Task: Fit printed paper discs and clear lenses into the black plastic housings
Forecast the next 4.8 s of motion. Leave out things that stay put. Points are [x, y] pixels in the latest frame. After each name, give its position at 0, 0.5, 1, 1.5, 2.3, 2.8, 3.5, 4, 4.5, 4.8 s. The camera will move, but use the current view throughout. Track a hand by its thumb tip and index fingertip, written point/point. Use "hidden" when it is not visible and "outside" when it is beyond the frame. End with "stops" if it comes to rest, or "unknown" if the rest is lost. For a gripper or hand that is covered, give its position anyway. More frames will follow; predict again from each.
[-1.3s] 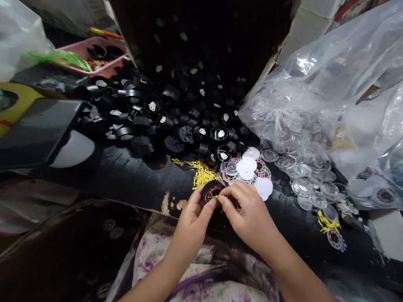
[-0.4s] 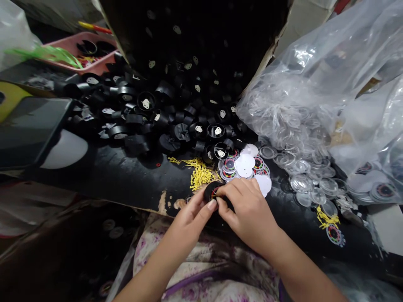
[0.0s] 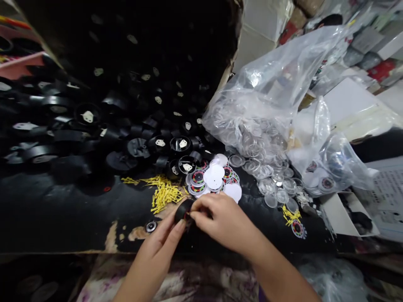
black plastic housing with printed dial: [185, 214] [187, 207] [189, 222] hidden hidden hidden hidden hidden hidden hidden
black plastic housing: hidden hidden hidden hidden [112, 208] [154, 220] [165, 219] [180, 218] [175, 233] [142, 229]
printed paper disc: hidden hidden hidden hidden hidden [210, 178] [188, 214] [182, 220] [176, 236] [142, 228]
clear plastic lens: hidden [214, 179] [190, 224] hidden hidden hidden hidden hidden hidden hidden
left hand: [181, 217]/[183, 203] [174, 206]/[186, 202] [193, 217]/[197, 200] [22, 293]/[13, 268] [98, 208]/[101, 198] [141, 214]/[156, 201] [144, 213]/[164, 198] [174, 220]/[180, 204] [176, 232]/[180, 218] [142, 225]/[149, 216]
right hand: [198, 205]/[195, 209] [218, 182]/[212, 175] [192, 193]/[194, 210] [173, 218]/[172, 226] [152, 234]/[150, 220] [198, 192]/[201, 177] [189, 216]/[186, 209] [187, 210]/[184, 209] [188, 223]/[183, 218] [181, 198]/[183, 198]

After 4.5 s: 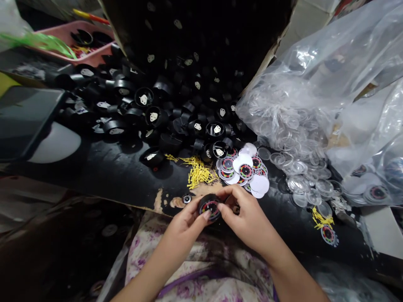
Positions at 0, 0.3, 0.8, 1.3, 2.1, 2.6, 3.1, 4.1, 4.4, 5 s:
black plastic housing: [209, 208] [184, 198] [193, 188] [201, 178] [193, 198] [202, 201] [210, 195] [211, 209] [213, 202] [220, 195]
printed paper disc: [210, 211] [184, 197] [193, 188] [201, 178] [193, 198] [202, 203] [210, 197] [212, 204] [213, 206] [222, 200]
left hand: [210, 207]/[212, 197] [185, 195]/[189, 189] unknown
right hand: [221, 202]/[216, 196] [213, 179]/[214, 180] [213, 182]/[215, 183] [300, 209]/[300, 214] [214, 196]/[214, 200] [220, 203]/[220, 204] [219, 204]/[214, 206] [220, 213]/[223, 228] [220, 211]/[224, 221] [231, 192]/[231, 195]

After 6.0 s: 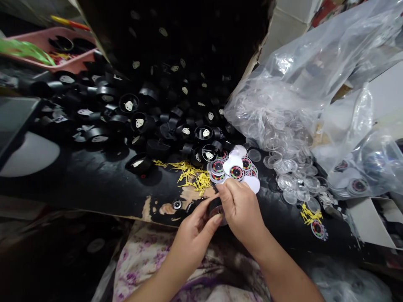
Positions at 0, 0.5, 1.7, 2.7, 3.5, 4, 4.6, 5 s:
black plastic housing: [139, 164] [139, 164] [197, 203] [211, 200] [206, 215] [180, 202] [200, 196] [200, 199]
printed paper disc: hidden hidden [226, 189] [213, 201] [206, 217] [180, 204] [201, 199] [202, 203]
yellow plastic pointer: hidden hidden hidden hidden hidden [203, 192] [201, 201] [201, 206]
left hand: [220, 210]/[222, 193] [103, 235]/[90, 215] [184, 191]/[201, 188] [202, 198]/[211, 191] [206, 214]/[209, 204] [182, 199]/[187, 191] [201, 197]/[202, 187] [204, 204]/[205, 195]
right hand: [220, 184]/[220, 200] [202, 196]/[201, 204] [230, 183]/[224, 178] [222, 193]/[218, 194] [214, 211]/[211, 203] [207, 190]/[208, 195] [207, 200]/[207, 206] [210, 205]/[212, 214]

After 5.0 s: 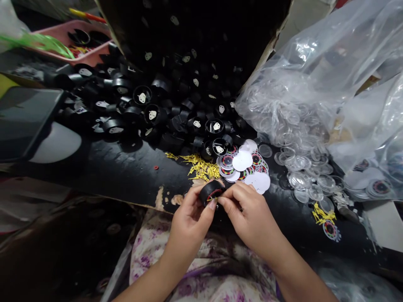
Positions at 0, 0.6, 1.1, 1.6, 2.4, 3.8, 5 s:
black plastic housing: [211, 192] [212, 191] [217, 190] [222, 191] [227, 203] hidden hidden
black plastic housing: [219, 148] [219, 148] [219, 148] [219, 148] [219, 148] [211, 184] [215, 190]
printed paper disc: [213, 196] [213, 192] [219, 192] [224, 193] hidden hidden hidden
yellow plastic pointer: [212, 199] [213, 192] [221, 191] [224, 192] hidden hidden hidden
clear plastic lens: hidden hidden hidden [284, 157] [229, 207] hidden hidden
left hand: [215, 197]/[216, 188] [215, 197]/[216, 181] [217, 195]/[215, 185] [218, 190]/[220, 182] [232, 206]/[233, 189] [204, 191]/[202, 173] [210, 187]/[216, 178]
right hand: [221, 198]/[223, 207] [221, 195]/[219, 196] [226, 191]/[227, 194] [290, 161]/[283, 158] [235, 177]/[233, 195] [209, 195]/[217, 172] [221, 184]/[223, 187]

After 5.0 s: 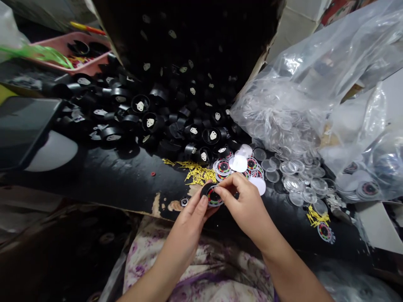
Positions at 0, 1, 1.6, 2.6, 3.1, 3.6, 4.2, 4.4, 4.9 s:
black plastic housing: [212, 195] [174, 203] [186, 199] [200, 201] [208, 197] [214, 196] [219, 197] [222, 205] [191, 229]
printed paper disc: [215, 196] [174, 203] [186, 200] [203, 199] [211, 199] [216, 198] [219, 198] hidden hidden
yellow plastic pointer: hidden hidden [206, 194] [201, 208] [210, 202] [216, 197] hidden hidden hidden
clear plastic lens: hidden hidden hidden hidden hidden [272, 166] [218, 196] [223, 207] [192, 233]
left hand: [207, 192]/[213, 183] [175, 201]/[179, 191] [184, 196]/[188, 184] [203, 207]/[202, 194] [206, 202]/[208, 188] [210, 200]/[212, 187] [216, 194]/[221, 185] [223, 206]/[223, 188] [187, 230]/[190, 213]
right hand: [218, 189]/[220, 192] [202, 187]/[203, 189] [208, 198]/[209, 202] [210, 204]/[215, 217] [213, 199]/[210, 202] [263, 169]/[262, 162] [229, 195]/[218, 184] [225, 188]/[220, 194] [211, 187]/[211, 199]

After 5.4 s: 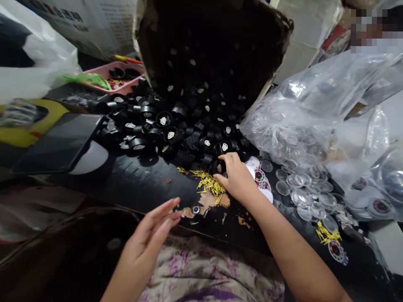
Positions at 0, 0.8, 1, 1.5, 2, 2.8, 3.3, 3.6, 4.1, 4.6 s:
black plastic housing: [220, 166] [205, 202] [214, 195] [216, 197] [224, 208] [192, 210] [201, 200] [202, 206] [218, 203] [215, 209]
printed paper disc: hidden [254, 178] [235, 196] [233, 203] [227, 209] [192, 212] [200, 201] [202, 207] [219, 207] hidden
left hand: [170, 214]/[173, 200] [198, 197]/[212, 194] [199, 189]/[215, 185] [210, 196]/[217, 190] [221, 206]/[226, 197] [193, 209]/[195, 204] [201, 200]/[209, 197] [201, 204]/[205, 194] [219, 207]/[220, 196] [219, 214]/[219, 201]
right hand: [217, 174]/[220, 159] [253, 179]/[252, 172] [240, 194]/[235, 191] [235, 196]/[232, 193] [230, 201]/[228, 201] [218, 199]/[218, 200] [223, 205]/[222, 205] [224, 207]/[226, 212] [226, 208]/[225, 213] [224, 212]/[226, 224]

